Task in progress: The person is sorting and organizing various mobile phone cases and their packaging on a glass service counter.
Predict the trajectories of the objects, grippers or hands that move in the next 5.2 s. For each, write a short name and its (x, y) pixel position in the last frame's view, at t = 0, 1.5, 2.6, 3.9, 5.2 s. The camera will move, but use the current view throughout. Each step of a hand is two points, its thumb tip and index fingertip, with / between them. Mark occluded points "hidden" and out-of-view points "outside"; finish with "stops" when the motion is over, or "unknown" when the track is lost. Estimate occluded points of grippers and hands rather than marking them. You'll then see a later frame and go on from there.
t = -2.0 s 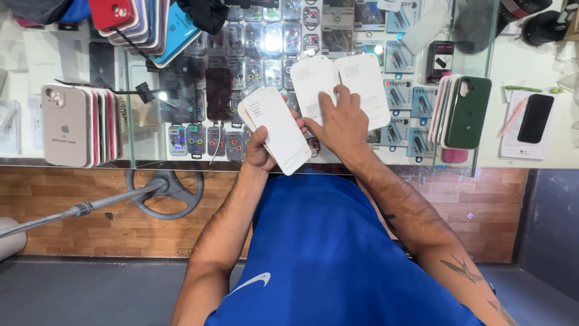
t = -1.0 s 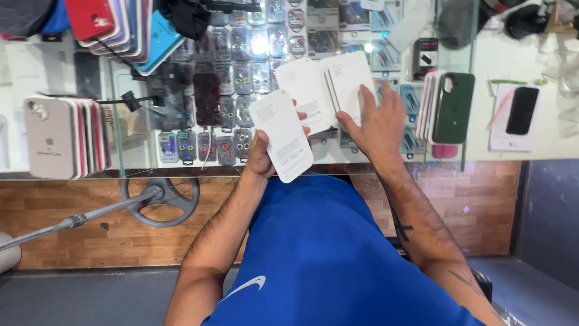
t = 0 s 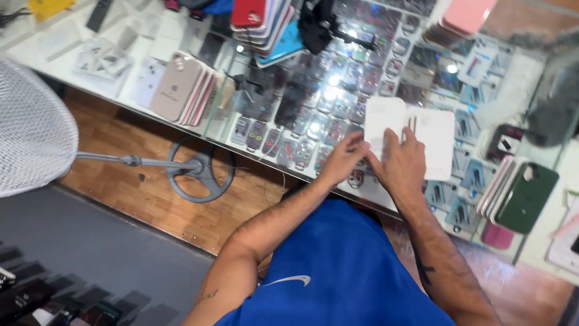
light blue packaged phone case: (384, 122) hidden (369, 157) (342, 126) (345, 127)
turquoise packaged phone case: (385, 122) (372, 133) (353, 153) hidden hidden
orange packaged phone case: (434, 143) (434, 143) (434, 143) (435, 139) (415, 146)
left hand: (369, 148)/(362, 134) (366, 143)/(351, 130) (370, 182)/(359, 126) (344, 125)/(324, 107) (410, 153)/(384, 140)
right hand: (363, 150)/(390, 131) (366, 155)/(392, 140) (350, 181)/(373, 162) (452, 137)/(472, 128) (409, 148)/(432, 136)

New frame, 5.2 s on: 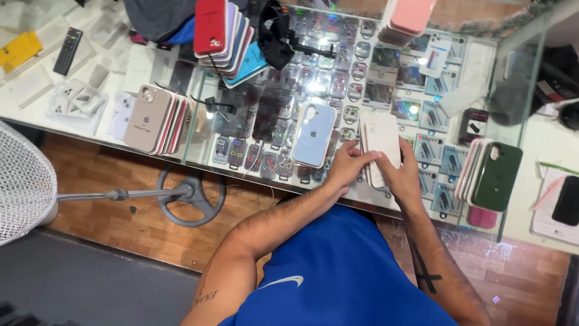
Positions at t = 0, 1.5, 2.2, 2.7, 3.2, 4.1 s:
pink packaged phone case: hidden (381, 173) (382, 189) (386, 177) stops
olive green packaged phone case: hidden hidden (383, 181) (385, 168) stops
orange packaged phone case: (384, 145) (390, 155) (385, 171) (387, 159) stops
left hand: (377, 153)/(354, 144) (385, 189)/(368, 157) (379, 191)/(375, 166) (377, 185)/(372, 158) stops
right hand: (374, 149)/(395, 134) (374, 191)/(382, 165) (372, 186)/(383, 161) (377, 182)/(380, 160) (382, 188)/(383, 169) (375, 185)/(378, 168)

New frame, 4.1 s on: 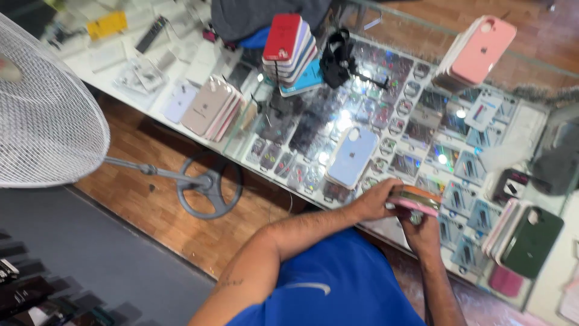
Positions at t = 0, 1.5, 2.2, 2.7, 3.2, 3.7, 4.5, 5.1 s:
light blue packaged phone case: (353, 157) (353, 157) (353, 157) (353, 157) (355, 152) (377, 156) (400, 160) (453, 171)
pink packaged phone case: (414, 207) (417, 205) (417, 193) (448, 190) (454, 192) (461, 190) stops
olive green packaged phone case: (416, 200) (420, 198) (429, 178) hidden hidden hidden hidden hidden
orange packaged phone case: (419, 193) (423, 191) (431, 173) hidden hidden hidden hidden hidden
left hand: (405, 215)/(404, 185) (420, 220)/(414, 183) (428, 214)/(413, 184) (407, 192)/(397, 168) (362, 172)/(337, 149) (385, 179)/(363, 151) (397, 175)/(377, 157) (431, 192)/(428, 164)
right hand: (400, 215)/(406, 199) (408, 218)/(410, 203) (416, 218)/(443, 194) (443, 201)/(468, 184) (459, 200)/(492, 187) (437, 216)/(444, 208) (395, 184)/(415, 174) (435, 208)/(467, 191)

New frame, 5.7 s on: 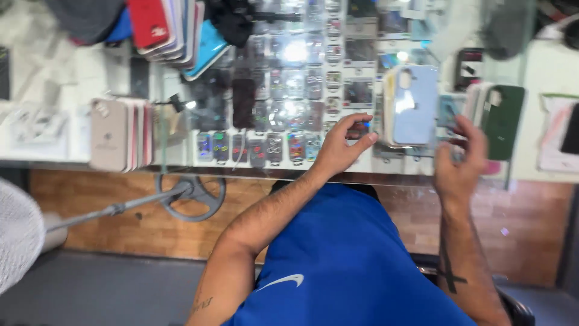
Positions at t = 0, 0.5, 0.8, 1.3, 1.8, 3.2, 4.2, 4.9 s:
light blue packaged phone case: (414, 104) (414, 104) (414, 104) (414, 104) (414, 104) (396, 133) (325, 152) (283, 156)
yellow packaged phone case: (390, 98) (390, 98) (390, 98) (390, 98) (390, 98) (390, 98) (390, 98) (397, 112)
black display peg hook: hidden (181, 103) (178, 102) (321, 136) (327, 137) (312, 121) (330, 157) (300, 142)
left hand: (373, 135)/(371, 118) (196, 106)/(179, 107) (193, 99)/(190, 92) (320, 137)/(323, 131) (311, 139)/(290, 109) (287, 129)/(281, 110) (312, 156)/(307, 134) (289, 151)/(281, 129)
right hand: (449, 145)/(460, 118) (343, 174)/(333, 172) (340, 176)/(335, 170) (317, 170)/(326, 139) (356, 143)/(350, 137) (391, 170)/(409, 131) (327, 174)/(330, 132) (379, 133)/(414, 104)

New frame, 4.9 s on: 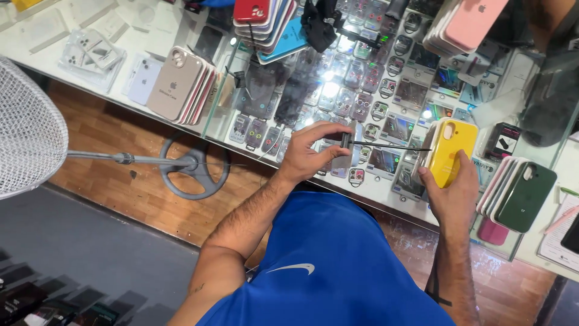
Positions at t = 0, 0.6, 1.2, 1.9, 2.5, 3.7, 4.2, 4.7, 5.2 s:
light blue packaged phone case: (342, 156) (341, 155) (343, 159) (331, 151) (328, 159) (350, 155) (354, 149) (350, 141) (347, 139)
yellow packaged phone case: (451, 152) (455, 156) (506, 166) (418, 170) (396, 175) (355, 154) (358, 149) (354, 141) (350, 140)
turquoise packaged phone case: hidden hidden (453, 151) (453, 151) (453, 151) (453, 152) (452, 150) (430, 167) (406, 164)
black display peg hook: (380, 145) (383, 149) (382, 152) (357, 141) (353, 152) (371, 153) (374, 150) (367, 141) (364, 141)
left hand: (350, 152)/(350, 131) (349, 157)/(349, 135) (350, 161)/(348, 138) (329, 147)/(324, 126) (326, 154)/(323, 135) (342, 157)/(339, 138) (345, 153)/(341, 133) (339, 144)/(335, 125) (335, 142)/(331, 123)
right hand: (421, 168)/(459, 153) (433, 171)/(466, 159) (496, 202)/(506, 152) (402, 204)/(435, 168) (390, 209)/(407, 171) (423, 164)/(457, 154) (432, 164)/(459, 156) (419, 201)/(450, 166) (403, 195)/(415, 163)

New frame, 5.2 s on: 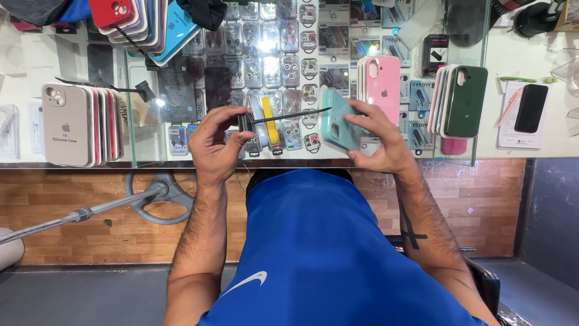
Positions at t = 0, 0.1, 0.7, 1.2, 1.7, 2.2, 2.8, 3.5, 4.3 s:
light blue packaged phone case: (261, 123) (262, 125) (277, 129) (267, 120) (262, 120) (261, 123) (280, 130) (246, 123) (217, 115)
yellow packaged phone case: (270, 120) (271, 122) (287, 128) (277, 118) (272, 118) (271, 122) (291, 129) (257, 121) (225, 115)
turquoise packaged phone case: (339, 120) (328, 121) (297, 126) (287, 116) (282, 116) (281, 119) (301, 127) (267, 119) (233, 114)
pink packaged phone case: (384, 89) (384, 89) (384, 89) (383, 87) (370, 106) (357, 117) (321, 125) (280, 118) (262, 114)
black display peg hook: (282, 117) (284, 118) (302, 126) (294, 115) (285, 115) (285, 118) (305, 127) (269, 116) (232, 110)
left hand: (253, 130)/(241, 111) (254, 130)/(242, 111) (271, 137)/(262, 117) (261, 129)/(251, 110) (255, 128)/(244, 109) (255, 131)/(244, 112) (275, 138)/(265, 118) (236, 131)/(225, 110) (198, 123)/(194, 99)
right hand: (347, 152)/(346, 116) (338, 151)/(335, 117) (310, 145)/(309, 105) (362, 108)/(389, 88) (367, 142)/(383, 99) (360, 147)/(360, 112) (323, 151)/(324, 107) (353, 108)/(401, 75) (369, 114)/(411, 84)

